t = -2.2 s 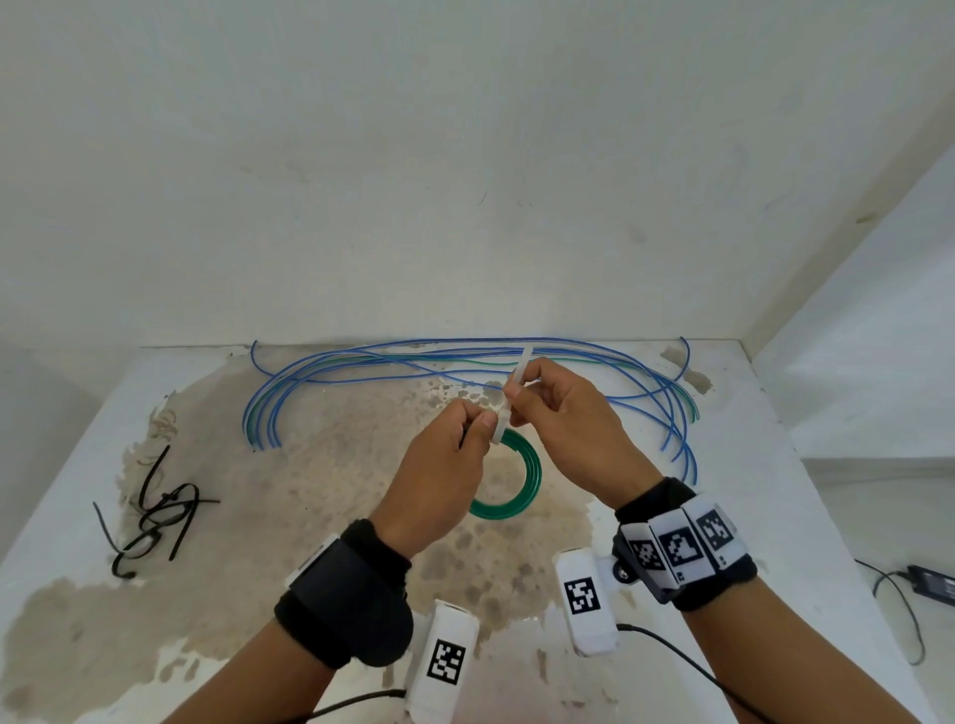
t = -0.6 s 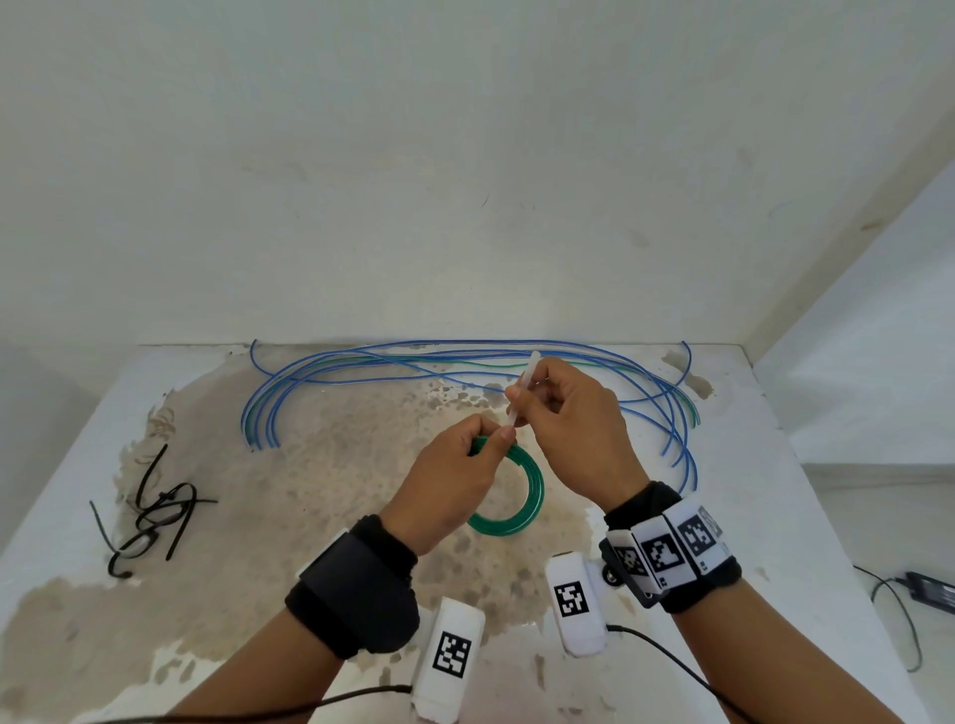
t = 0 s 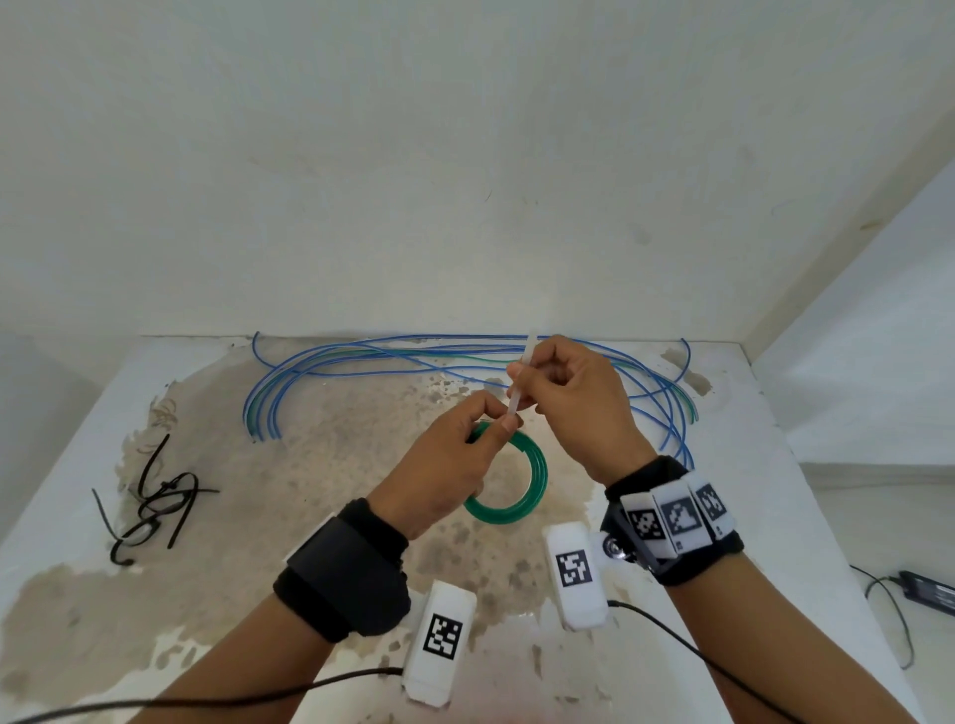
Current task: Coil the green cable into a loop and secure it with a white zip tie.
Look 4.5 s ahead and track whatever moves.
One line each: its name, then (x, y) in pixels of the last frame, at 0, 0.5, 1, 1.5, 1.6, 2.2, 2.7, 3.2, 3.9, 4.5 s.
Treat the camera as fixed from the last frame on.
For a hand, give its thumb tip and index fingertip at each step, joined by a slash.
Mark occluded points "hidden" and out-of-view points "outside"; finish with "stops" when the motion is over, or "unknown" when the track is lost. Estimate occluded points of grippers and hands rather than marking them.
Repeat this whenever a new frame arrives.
green cable coil: (503, 473) (457, 480) (385, 465) (302, 513) (299, 521) (303, 515) (418, 463) (544, 460) (631, 521) (662, 524)
white zip tie: (521, 373) (457, 403) (377, 399) (291, 430) (298, 425) (309, 406) (398, 392) (554, 387) (635, 466) (668, 472)
left hand: (514, 412)/(512, 433) (450, 426)/(460, 428) (365, 446)/(381, 448) (321, 443)/(343, 454) (319, 445)/(342, 461) (323, 448)/(344, 453) (419, 405)/(440, 413) (530, 451)/(532, 451) (584, 520)/(573, 519) (537, 541)/(541, 551)
right hand: (511, 365)/(526, 378) (474, 461)/(468, 471) (413, 442)/(405, 452) (333, 418)/(330, 449) (321, 416)/(318, 441) (335, 412)/(329, 425) (467, 487)/(438, 474) (531, 497)/(525, 474) (664, 519)/(657, 523) (687, 532)/(690, 527)

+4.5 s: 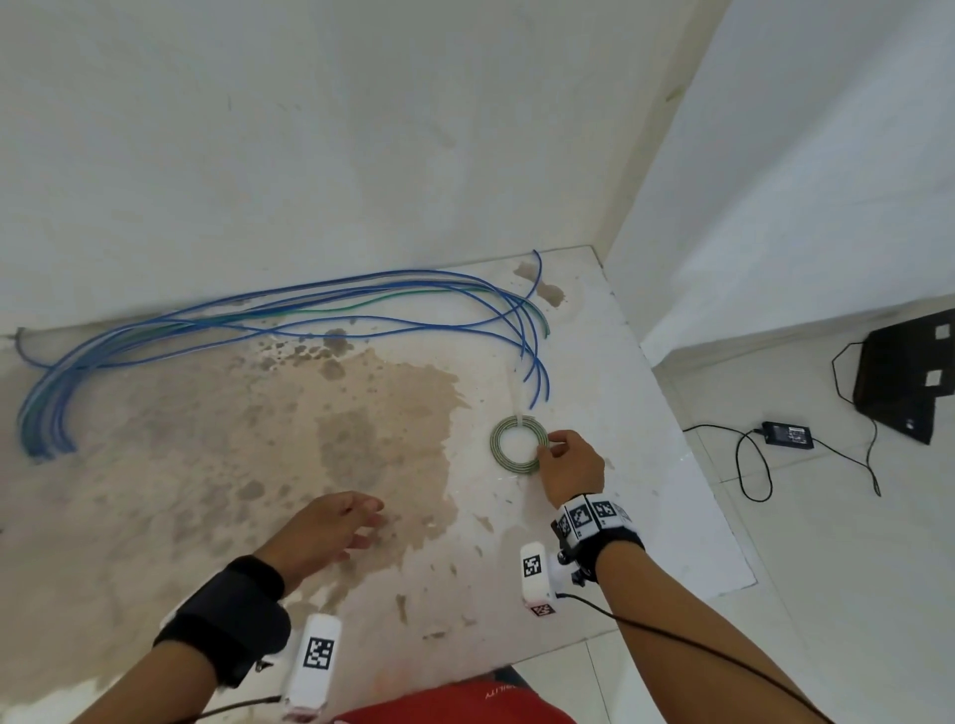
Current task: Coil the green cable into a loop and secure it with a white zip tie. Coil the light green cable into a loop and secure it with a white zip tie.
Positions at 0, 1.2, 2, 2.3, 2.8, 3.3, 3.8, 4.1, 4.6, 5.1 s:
green cable coil: (519, 445) (504, 433) stops
white zip tie: (515, 394) (500, 373) (500, 373) (500, 373) (500, 373) (500, 373) hidden hidden hidden hidden
light green cable: (291, 312) (291, 312) (291, 312) (291, 312) (305, 317) (321, 313) (332, 309) (331, 302) (369, 195) (327, 239)
bunch of blue cables: (295, 306) (295, 306) (290, 295) (287, 300) (298, 304) (300, 302) (282, 309) (264, 313) (266, 310) (280, 326)
left hand: (374, 499)/(384, 506) (407, 406)/(421, 415) (453, 252)/(461, 263) (460, 293)/(449, 313) (441, 345)/(444, 350) (488, 299)/(481, 281) (476, 268)/(480, 270) (446, 269)/(439, 277) (383, 219)/(370, 212) (290, 205)/(308, 223)
right hand: (544, 446)/(548, 441) (543, 311)/(540, 318) (488, 279)/(487, 290) (448, 347)/(443, 356) (545, 317)/(546, 318) (555, 272)/(551, 276) (513, 246)/(498, 245) (474, 209)/(462, 229) (407, 112)/(386, 128) (347, 253)/(336, 220)

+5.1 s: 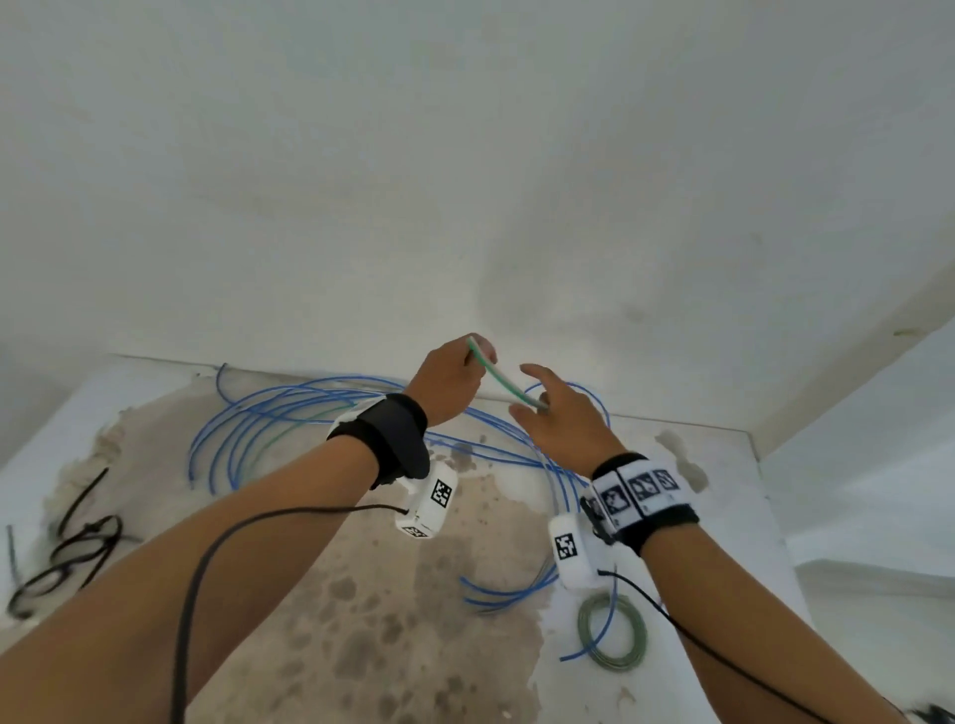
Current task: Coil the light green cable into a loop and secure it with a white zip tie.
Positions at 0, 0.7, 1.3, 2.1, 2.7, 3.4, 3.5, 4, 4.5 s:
light green cable: (485, 360) (409, 280) (392, 375) (361, 440) (372, 473) (369, 527) (364, 525) (318, 511) (290, 539)
left hand: (481, 347)/(491, 366) (389, 387)/(397, 378) (265, 343)/(289, 348) (260, 452)/(275, 451) (334, 465)/(352, 466) (296, 537)/(314, 520) (289, 532)/(309, 517) (213, 480)/(238, 488) (216, 505)/(223, 532)
right hand: (517, 404)/(515, 369) (377, 280)/(369, 288) (419, 387)/(402, 404) (384, 562)/(390, 567) (361, 591)/(356, 606) (369, 464)/(356, 460) (374, 465)/(359, 460) (291, 486)/(286, 484) (226, 503)/(220, 501)

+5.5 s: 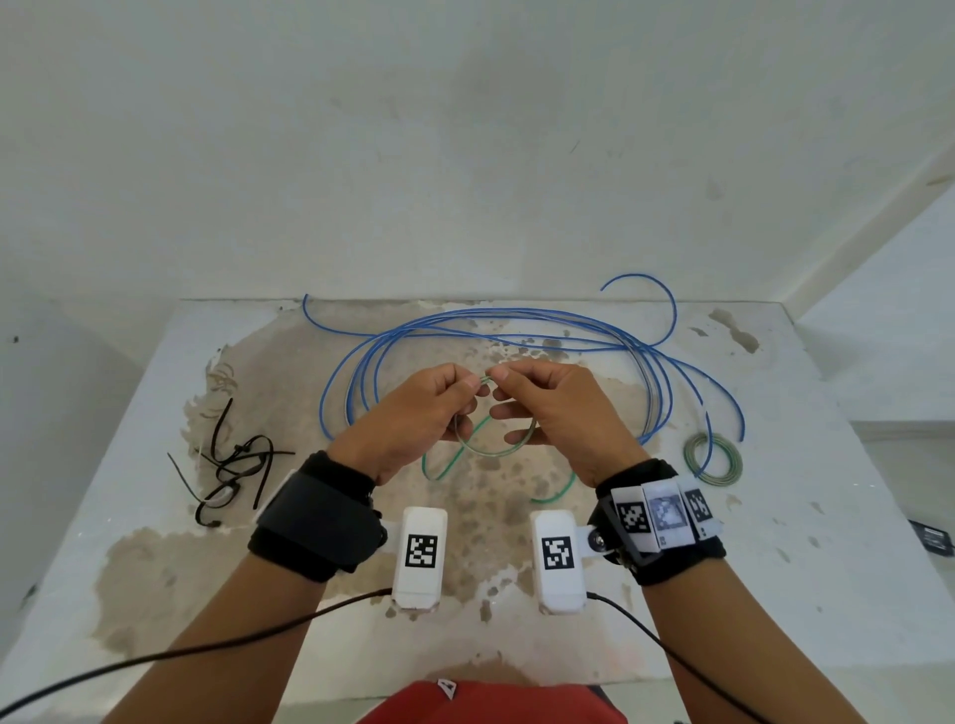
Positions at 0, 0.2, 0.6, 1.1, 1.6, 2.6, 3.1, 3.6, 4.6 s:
light green cable: (491, 433) (498, 434) (449, 346) (477, 373) (493, 415) (507, 424) (513, 417) (529, 433) (515, 396)
left hand: (475, 377)/(488, 397) (477, 370)/(493, 392) (407, 311)/(426, 312) (427, 343)/(442, 351) (479, 367)/(490, 388) (502, 355)/(497, 384) (497, 359)/(511, 374) (521, 399)/(515, 420) (487, 361)/(501, 363)
right hand: (497, 366)/(488, 374) (506, 359)/(494, 365) (494, 387)/(461, 433) (519, 369)/(506, 358) (523, 398)/(505, 365) (511, 384)/(502, 380) (522, 373)/(512, 372) (536, 382)/(527, 389) (544, 375)/(528, 375)

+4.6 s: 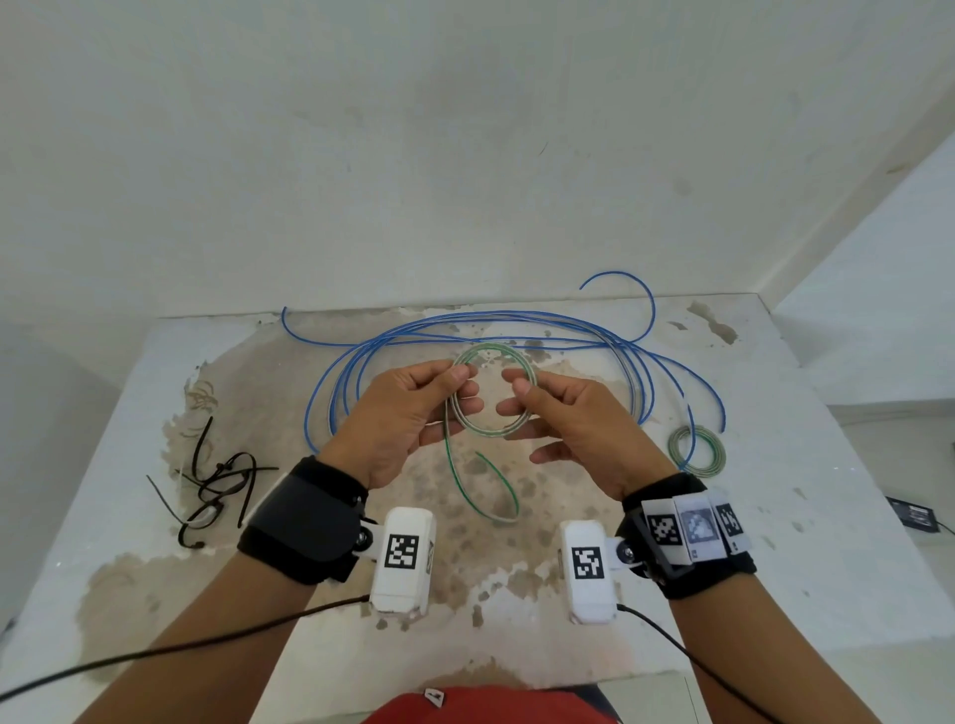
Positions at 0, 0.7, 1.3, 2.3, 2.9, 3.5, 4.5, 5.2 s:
light green cable: (491, 400) (447, 319) (458, 352) (493, 431) (512, 426) (516, 441) (411, 319) (444, 333)
left hand: (461, 367)/(476, 369) (416, 320)/(426, 314) (416, 346)/(429, 348) (482, 403)/(488, 416) (480, 406)/(484, 398) (495, 417)/(499, 419) (385, 323)/(390, 322) (415, 342)/(425, 340)
right hand: (518, 378)/(503, 379) (490, 389)/(467, 427) (508, 366)/(488, 357) (488, 389)/(478, 404) (501, 379)/(495, 398) (499, 380)/(494, 407) (508, 393)/(485, 402) (550, 344)/(528, 361)

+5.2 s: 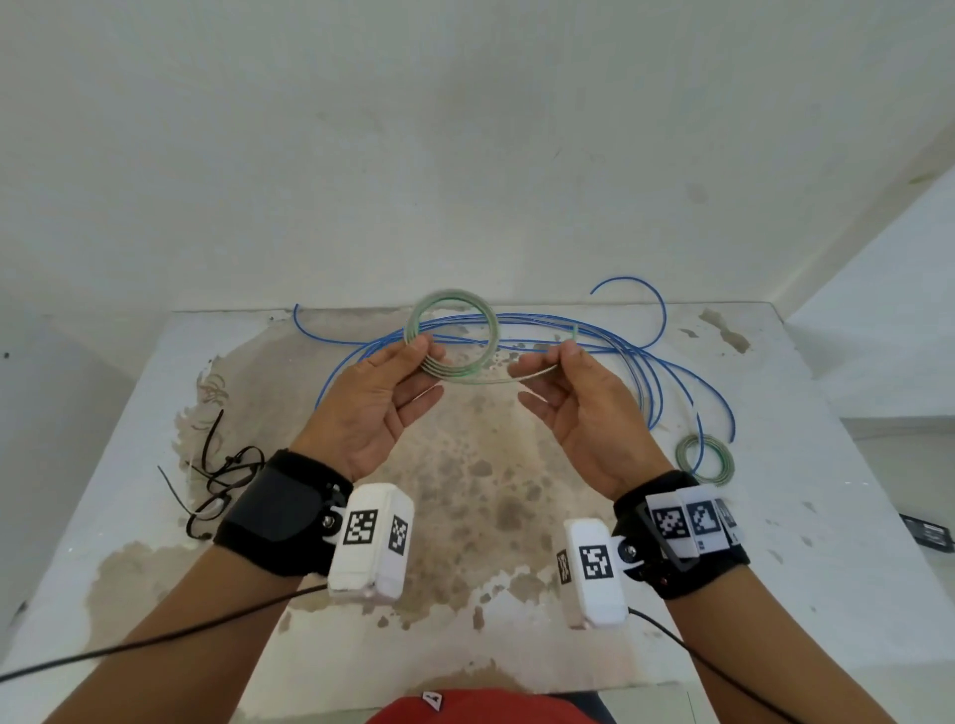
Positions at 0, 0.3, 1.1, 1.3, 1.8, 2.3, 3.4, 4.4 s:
light green cable: (454, 334) (488, 368) (463, 350) (445, 333) (416, 312) (402, 305) (444, 345) (487, 408)
left hand: (424, 342)/(434, 341) (460, 365)/(468, 360) (437, 353)/(445, 351) (426, 338)/(428, 339) (399, 318)/(404, 319) (380, 315)/(385, 312) (424, 349)/(431, 348) (469, 399)/(479, 399)
right hand: (559, 348)/(537, 364) (532, 349)/(508, 363) (558, 355)/(531, 352) (546, 361)/(525, 359) (556, 367)/(539, 362) (589, 362)/(562, 350) (525, 382)/(509, 403) (519, 386)/(501, 352)

